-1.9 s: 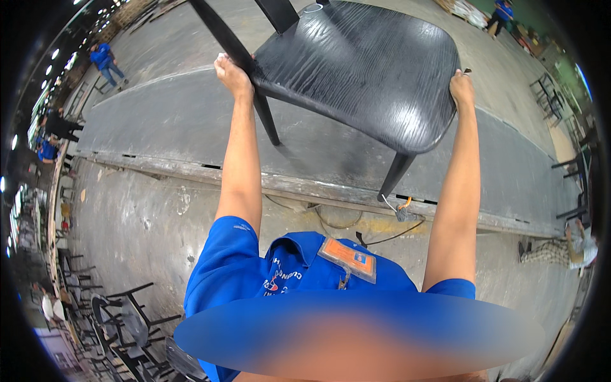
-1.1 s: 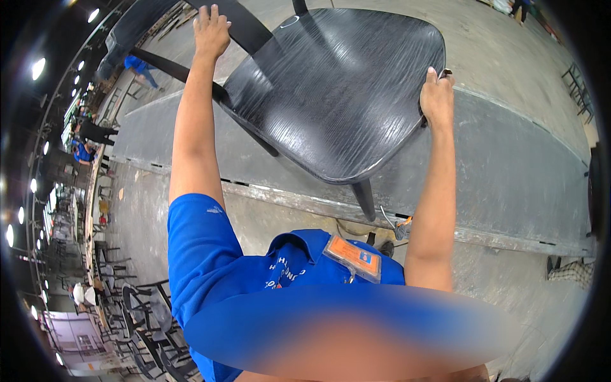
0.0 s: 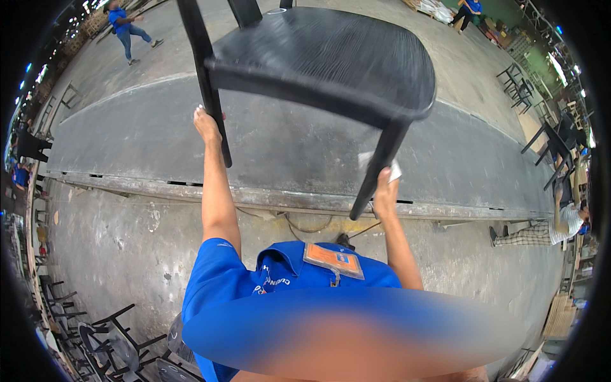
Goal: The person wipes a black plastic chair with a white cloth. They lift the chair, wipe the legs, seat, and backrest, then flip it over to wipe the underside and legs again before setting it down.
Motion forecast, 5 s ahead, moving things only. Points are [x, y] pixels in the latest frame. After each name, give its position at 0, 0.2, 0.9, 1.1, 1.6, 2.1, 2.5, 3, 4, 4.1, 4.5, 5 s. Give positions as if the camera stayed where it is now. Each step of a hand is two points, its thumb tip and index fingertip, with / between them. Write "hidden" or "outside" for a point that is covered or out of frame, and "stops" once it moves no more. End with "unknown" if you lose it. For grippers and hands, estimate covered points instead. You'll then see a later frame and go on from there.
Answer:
black chair with curved backrest: [315, 65] [319, 51] [349, 25] [346, 18] [340, 20] [331, 28] [273, 48] [269, 64] [326, 46] [324, 47] [319, 45] [326, 43]
white cloth: [384, 166] [408, 142] [433, 73] [429, 74] [403, 83] [356, 114] [388, 84] [407, 98] [358, 10] [356, 9] [349, 5] [345, 20]
small white chalk piece: [200, 108] [200, 88] [203, 111] [199, 127] [318, 151] [330, 169] [253, 214] [224, 232] hidden hidden hidden hidden
left hand: [199, 107]/[210, 106] [198, 86]/[209, 88] [203, 111]/[208, 113] [197, 126]/[208, 126] [317, 151]/[323, 155] [326, 169]/[340, 171] [249, 217]/[261, 216] [220, 237]/[233, 232] [165, 128]/[169, 134] [164, 121]/[167, 128] [161, 116]/[165, 122] [156, 140]/[158, 143]
right hand: [389, 170]/[377, 159] [415, 141]/[403, 135] [428, 63]/[417, 74] [422, 63]/[411, 75] [406, 77]/[393, 78] [375, 110]/[350, 103] [394, 93]/[377, 85] [396, 99]/[379, 100] [373, 9]/[350, 26] [377, 6]/[351, 21] [360, 1]/[340, 17] [358, 16]/[339, 28]

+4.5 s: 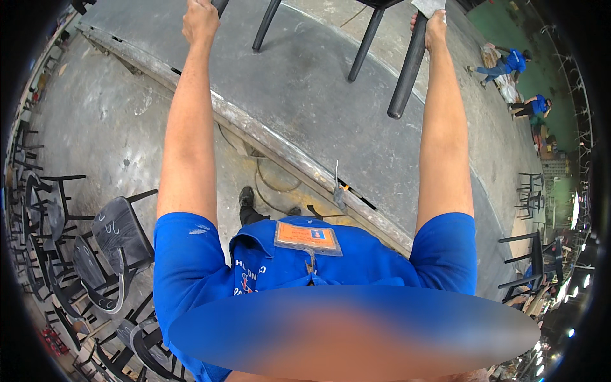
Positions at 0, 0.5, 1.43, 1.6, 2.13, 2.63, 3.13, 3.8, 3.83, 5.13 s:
black chair with curved backrest: [377, 14] [384, 16] outside outside outside outside outside outside outside outside
white cloth: [429, 6] [416, 14] [384, 17] [384, 14] [401, 32] [418, 23] [416, 33] [408, 37] [408, 38] [403, 20]
small white chalk piece: hidden hidden [295, 87] [303, 94] [285, 92] hidden hidden hidden hidden [335, 89]
left hand: outside/[203, 5] [185, 13]/[185, 19] [294, 91]/[297, 94] [305, 96]/[301, 97] [286, 94]/[283, 91] [360, 41]/[361, 37] [362, 43]/[361, 37] [375, 23]/[374, 18] [375, 23]/[375, 18] [335, 83]/[337, 92]
right hand: [440, 9]/[414, 10] [430, 17]/[407, 17] [394, 27]/[406, 25] [397, 23]/[412, 21] [419, 22]/[418, 26] [433, 21]/[421, 30] [428, 31]/[419, 36] [423, 32]/[418, 36] [423, 33]/[418, 37] [417, 21]/[408, 25]

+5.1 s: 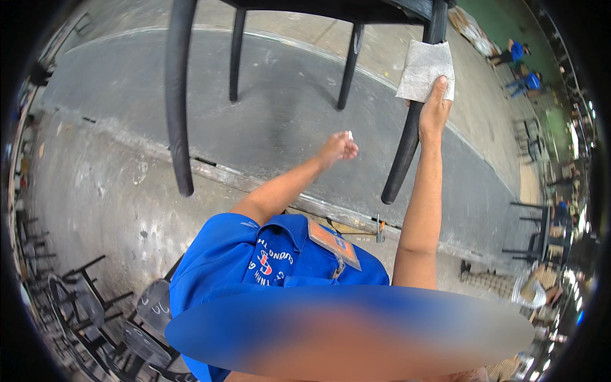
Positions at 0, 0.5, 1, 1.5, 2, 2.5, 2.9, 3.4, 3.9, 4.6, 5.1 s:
black chair with curved backrest: [320, 10] [316, 0] [269, 39] [216, 67] [227, 82] [407, 83] [438, 99] [416, 106] [406, 98] [419, 123] [419, 123]
white cloth: [426, 71] [407, 67] [342, 168] [361, 81] [367, 103] [478, 171] [488, 198] [468, 204] [452, 188] [466, 273] [414, 288]
small white chalk piece: [348, 135] [367, 138] [273, 213] [200, 256] [184, 267] [234, 222] [278, 185] [266, 189] [278, 161] [483, 81] hidden
left hand: [348, 129]/[352, 138] [366, 138]/[372, 146] [270, 219]/[279, 213] [200, 260]/[205, 251] [183, 274]/[187, 262] [251, 200]/[259, 195] [277, 189]/[285, 186] [265, 191]/[271, 188] [274, 160]/[280, 158] [483, 82]/[487, 72] [525, 101]/[520, 94]
right hand: [446, 77]/[429, 72] [430, 78]/[413, 71] [383, 161]/[354, 142] [371, 92]/[348, 83] [352, 104]/[340, 111] [479, 175]/[458, 168] [492, 201]/[474, 192] [474, 211]/[466, 198] [455, 191]/[454, 181] [455, 275]/[459, 268] [402, 293]/[407, 283]

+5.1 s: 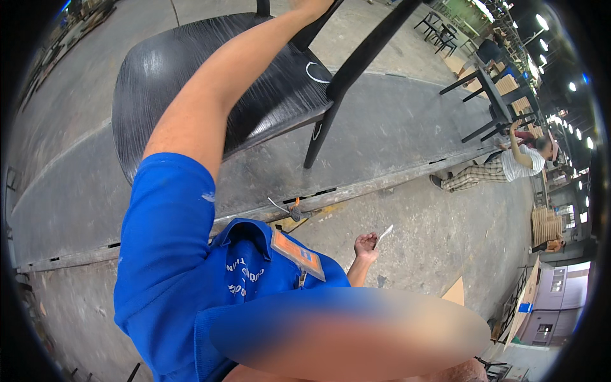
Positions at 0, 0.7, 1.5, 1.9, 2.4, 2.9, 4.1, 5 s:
black chair with curved backrest: [258, 95] [258, 95] [218, 83] [197, 34] [185, 30] [221, 47] [211, 16] [211, 2]
white cloth: [384, 235] [401, 201] [316, 130] [313, 83] [286, 23] [277, 14] [276, 28] [290, 10]
small white chalk piece: hidden hidden [120, 182] [72, 46] [103, 134] [100, 121] [138, 224] hidden
left hand: outside outside [124, 184]/[115, 179] [72, 57]/[69, 56] [103, 132]/[99, 134] [103, 119]/[97, 121] [135, 223]/[136, 223] [199, 240]/[201, 240]
right hand: [375, 247]/[373, 235] [400, 213]/[393, 202] [316, 125]/[295, 131] [318, 84]/[290, 94] [302, 27]/[283, 39] [295, 13]/[277, 28] [293, 28]/[276, 37] [304, 13]/[291, 25]

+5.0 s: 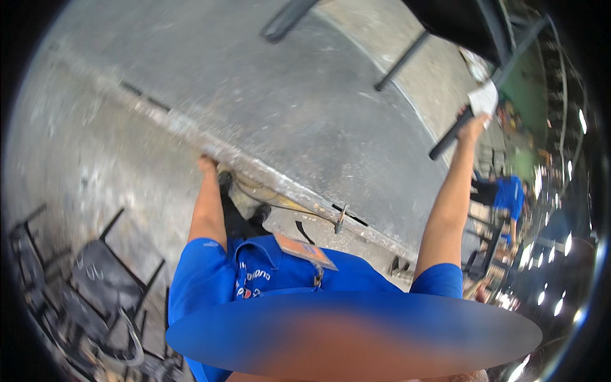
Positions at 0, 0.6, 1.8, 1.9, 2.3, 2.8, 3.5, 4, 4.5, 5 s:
black chair with curved backrest: [458, 24] [448, 17] [455, 87] [456, 90] [456, 93] [475, 93] [447, 66] [407, 28] [389, 13] [416, 48]
white cloth: [483, 99] [468, 109] [374, 145] [375, 147] [355, 198] [383, 152] [416, 89] [430, 63] outside outside
left hand: [208, 149]/[209, 150] [192, 150]/[189, 147] [336, 2]/outside outside [365, 189]/[371, 169] [411, 114]/[425, 94] [425, 79]/[436, 64] [444, 45]/[434, 37] outside outside
right hand: [488, 114]/[470, 104] [475, 125]/[454, 109] [379, 149]/[371, 144] [383, 154]/[375, 150] [365, 211]/[358, 194] outside outside outside [569, 233]/[557, 202] [590, 165]/[586, 143]

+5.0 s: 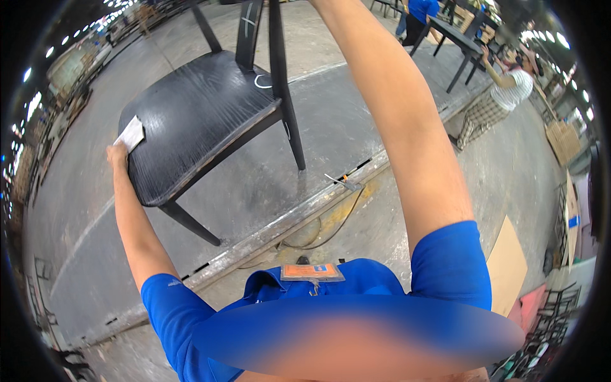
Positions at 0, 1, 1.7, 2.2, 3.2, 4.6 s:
black chair with curved backrest: [202, 119] [319, 245] [402, 251] [522, 281] [501, 350] [487, 300]
white cloth: [130, 135] [124, 251] [140, 267] [431, 286] [491, 178] [473, 164]
left hand: [120, 141]/[113, 149] [108, 241]/[113, 223] [115, 284]/[101, 262] [475, 338]/[425, 296] [501, 169]/[482, 149] [477, 150]/[469, 145]
right hand: outside [496, 246]/[474, 228] [475, 284]/[460, 261] [510, 318]/[508, 294] outside outside

